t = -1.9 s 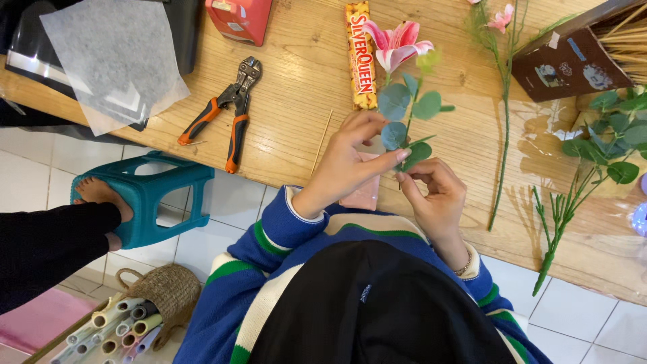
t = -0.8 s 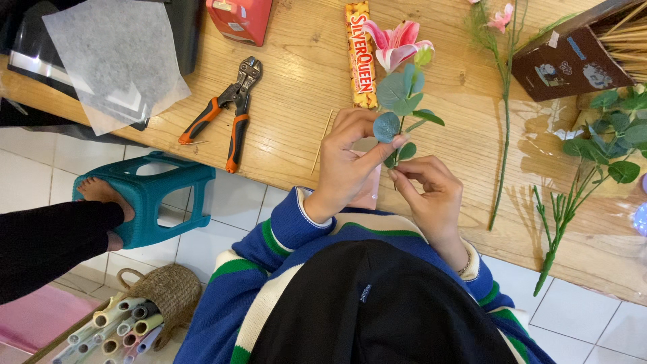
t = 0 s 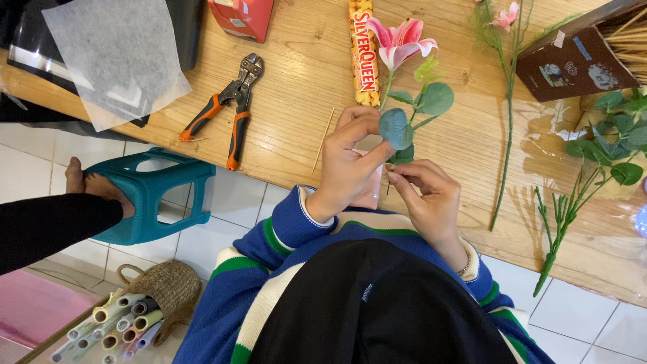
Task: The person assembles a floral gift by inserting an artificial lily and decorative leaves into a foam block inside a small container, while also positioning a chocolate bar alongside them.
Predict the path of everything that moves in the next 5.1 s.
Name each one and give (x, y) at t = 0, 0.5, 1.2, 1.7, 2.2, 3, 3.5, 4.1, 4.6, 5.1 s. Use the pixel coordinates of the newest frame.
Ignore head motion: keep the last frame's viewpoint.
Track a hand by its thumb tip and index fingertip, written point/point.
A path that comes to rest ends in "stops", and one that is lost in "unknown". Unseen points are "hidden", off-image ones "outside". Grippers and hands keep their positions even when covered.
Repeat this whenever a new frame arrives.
artificial eucalyptus leaf sprig: (410, 117) (412, 120) (411, 117) (413, 118) (441, 103) (435, 115) (477, 97) (481, 86) (479, 88) (522, 72)
foam block in pink-wrapped container: (370, 188) (370, 188) (370, 188) (370, 188) (370, 188) (370, 188) (370, 188) (370, 188) (370, 188) (370, 165)
left hand: (399, 139)/(393, 135) (399, 142)/(393, 138) (406, 141)/(400, 132) (407, 142)/(401, 131) (409, 167)/(406, 151) (408, 151)/(409, 141) (393, 129)/(387, 105) (407, 175)/(413, 170) (401, 168)/(402, 165) (389, 151)/(360, 126)
right hand: (389, 174)/(394, 168) (390, 175)/(394, 167) (392, 174)/(394, 168) (390, 175)/(392, 169) (404, 165)/(408, 162) (396, 170)/(397, 166) (412, 162)/(415, 153) (422, 151)/(435, 131) (418, 148)/(427, 137) (447, 135)/(448, 128)

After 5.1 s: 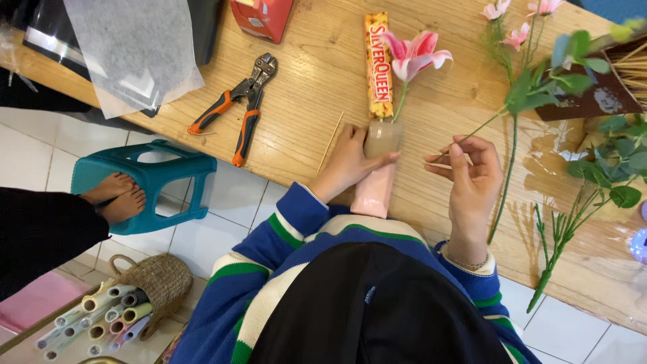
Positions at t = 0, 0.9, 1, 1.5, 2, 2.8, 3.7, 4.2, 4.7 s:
artificial eucalyptus leaf sprig: (534, 89) (537, 15) (503, 20) (465, 42) (596, 5) (526, 39) (407, 22) (295, 16) (292, 6)
pink artificial lily: (413, 56) (471, 148) (464, 159) (460, 160) (451, 42) (421, 53) stops
SilverQueen chocolate bar: (379, 65) (421, 87) (420, 98) (412, 102) (396, 44) (385, 60) stops
foam block in pink-wrapped container: (378, 169) (391, 157) (386, 156) (380, 157) (387, 162) (377, 163) stops
thin wooden skewer: (331, 142) (331, 142) (331, 142) (331, 142) (331, 142) (327, 128) (327, 126) (296, 104) (300, 90)
left hand: (397, 157)/(369, 131) (400, 178)/(384, 126) (399, 176)/(385, 128) (398, 173)/(383, 128) (403, 166)/(377, 110) (329, 130)/(325, 129) (335, 134)/(335, 128) (309, 103)/(307, 102) (311, 91)/(311, 90)
right hand: (456, 145)/(457, 139) (485, 112)/(503, 97) (486, 106)/(504, 91) (489, 88)/(505, 75) (483, 89)/(496, 78) (439, 121)/(452, 109) (354, 123)/(359, 115) (324, 118)/(323, 112) (323, 110)/(325, 107)

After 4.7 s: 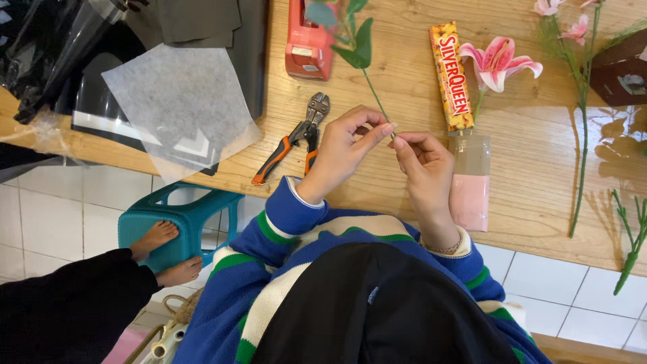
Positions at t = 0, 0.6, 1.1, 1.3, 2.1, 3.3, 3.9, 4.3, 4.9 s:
artificial eucalyptus leaf sprig: (356, 45) (403, 26) (394, 24) (390, 23) (370, 40) (363, 46) (352, 49) (362, 45) (342, 51)
thin wooden skewer: (393, 133) (409, 132) (403, 130) (403, 130) (396, 140) (391, 142) stops
left hand: (391, 127)/(388, 125) (310, 25)/(312, 38) (307, 69)/(308, 73) (297, 65)/(293, 70) (389, 132)/(384, 133) (389, 130)/(375, 135) (387, 134)/(382, 134) (388, 138)/(384, 134) (391, 133)/(383, 137)
right hand: (397, 140)/(397, 136) (412, 129)/(411, 130) (404, 124)/(402, 120) (404, 123)/(403, 119) (393, 135)/(394, 131) (390, 143)/(392, 140) (389, 144)/(384, 144) (390, 145)/(381, 145) (385, 146)/(385, 141)

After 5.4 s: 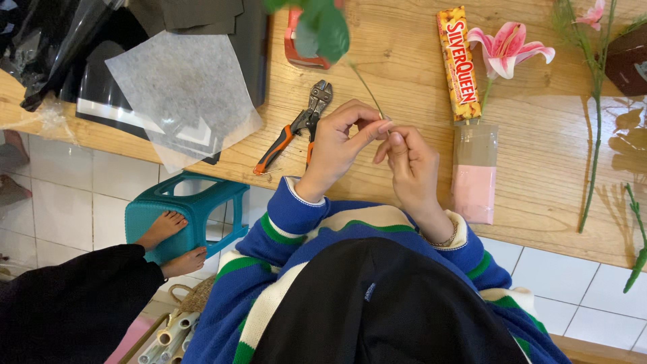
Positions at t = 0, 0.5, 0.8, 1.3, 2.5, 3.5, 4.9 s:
artificial eucalyptus leaf sprig: (332, 38) (342, 32) (349, 32) (338, 28) (367, 30) stops
pink artificial lily: (505, 51) (505, 51) (505, 51) (505, 51) (514, 27) (497, 67) (494, 77)
SilverQueen chocolate bar: (459, 64) (459, 64) (459, 64) (459, 64) (463, 42) (421, 36) (420, 36)
foam block in pink-wrapped container: (475, 173) (475, 173) (475, 173) (475, 173) (472, 155) (420, 150) (419, 153)
thin wooden skewer: (389, 131) (386, 123) (386, 128) (391, 132) (383, 124) (386, 89) (386, 89)
left hand: (389, 124)/(386, 120) (390, 128)/(384, 124) (390, 131)/(381, 124) (387, 122)/(379, 123) (383, 103)/(377, 106) (418, 125)/(417, 111) (414, 125)/(409, 119)
right hand: (398, 133)/(380, 138) (394, 136)/(378, 143) (389, 139)/(379, 141) (384, 142)/(386, 133) (444, 149)/(493, 126) (387, 152)/(458, 124) (384, 155)/(452, 131)

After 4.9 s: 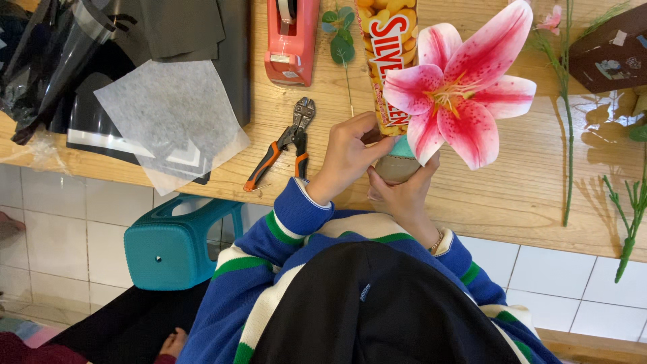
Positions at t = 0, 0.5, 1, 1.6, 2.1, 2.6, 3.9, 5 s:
pink artificial lily: (460, 93) (463, 95) (458, 93) (457, 123) (491, 128) (551, 100) (529, 113) (474, 122)
SilverQueen chocolate bar: (389, 59) (396, 59) (391, 55) (386, 76) (395, 86) (395, 89) (396, 90) (392, 85)
foam block in pink-wrapped container: (397, 166) (397, 166) (395, 168) (390, 191) (397, 196) stops
left hand: (392, 139)/(388, 134) (392, 135)/(387, 127) (387, 135)/(385, 129) (390, 159)/(388, 150) (396, 166)/(395, 155) (397, 169)/(399, 153) (398, 168)/(398, 153) (395, 167)/(394, 148)
right hand: (368, 168)/(430, 142) (362, 174)/(422, 146) (364, 172)/(427, 146) (446, 149)/(447, 136) (456, 139)/(459, 135) (465, 112)/(474, 113) (450, 124)/(457, 118) (403, 161)/(436, 126)

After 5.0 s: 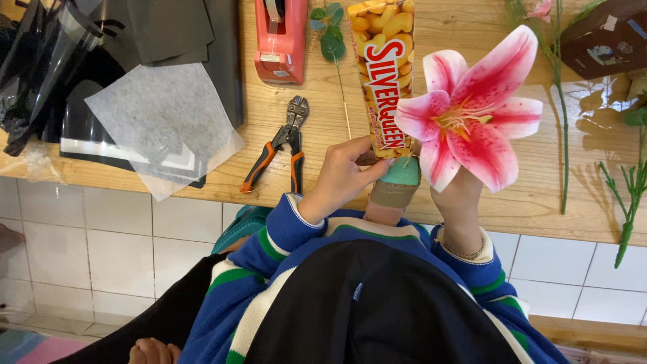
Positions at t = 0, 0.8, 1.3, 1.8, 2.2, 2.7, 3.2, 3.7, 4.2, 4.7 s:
artificial eucalyptus leaf sprig: (334, 49) (334, 49) (334, 49) (360, 37) outside outside outside outside (453, 3) (508, 7)
pink artificial lily: (468, 113) (458, 109) (491, 93) (495, 95) (468, 103) (474, 101) (475, 106) (466, 117) (480, 109) (475, 109)
SilverQueen chocolate bar: (384, 79) (372, 71) (410, 51) (413, 43) (378, 54) (386, 53) (391, 56) (375, 74) (394, 64) (383, 65)
foam block in pink-wrapped container: (393, 190) (390, 186) (404, 164) (403, 156) (390, 160) (393, 158) (393, 156) (387, 153) (394, 152) (394, 152)
thin wooden skewer: (348, 123) (348, 123) (348, 123) (344, 111) (347, 110) (353, 109) (362, 108) hidden hidden hidden
left hand: (392, 162)/(390, 143) (386, 156)/(385, 142) (372, 130)/(373, 108) (344, 119)/(339, 120) (363, 85)/(365, 71) (397, 94)/(396, 79) (353, 79)/(347, 64) (371, 76)/(371, 47) (424, 72)/(422, 49) (417, 94)/(425, 74)
right hand: (400, 155)/(431, 119) (381, 174)/(405, 126) (404, 179)/(430, 130) (393, 166)/(419, 121) (389, 169)/(418, 121) (389, 170)/(414, 123) (385, 167)/(421, 122) (389, 161)/(421, 112) (394, 158)/(409, 119) (387, 162)/(417, 118)

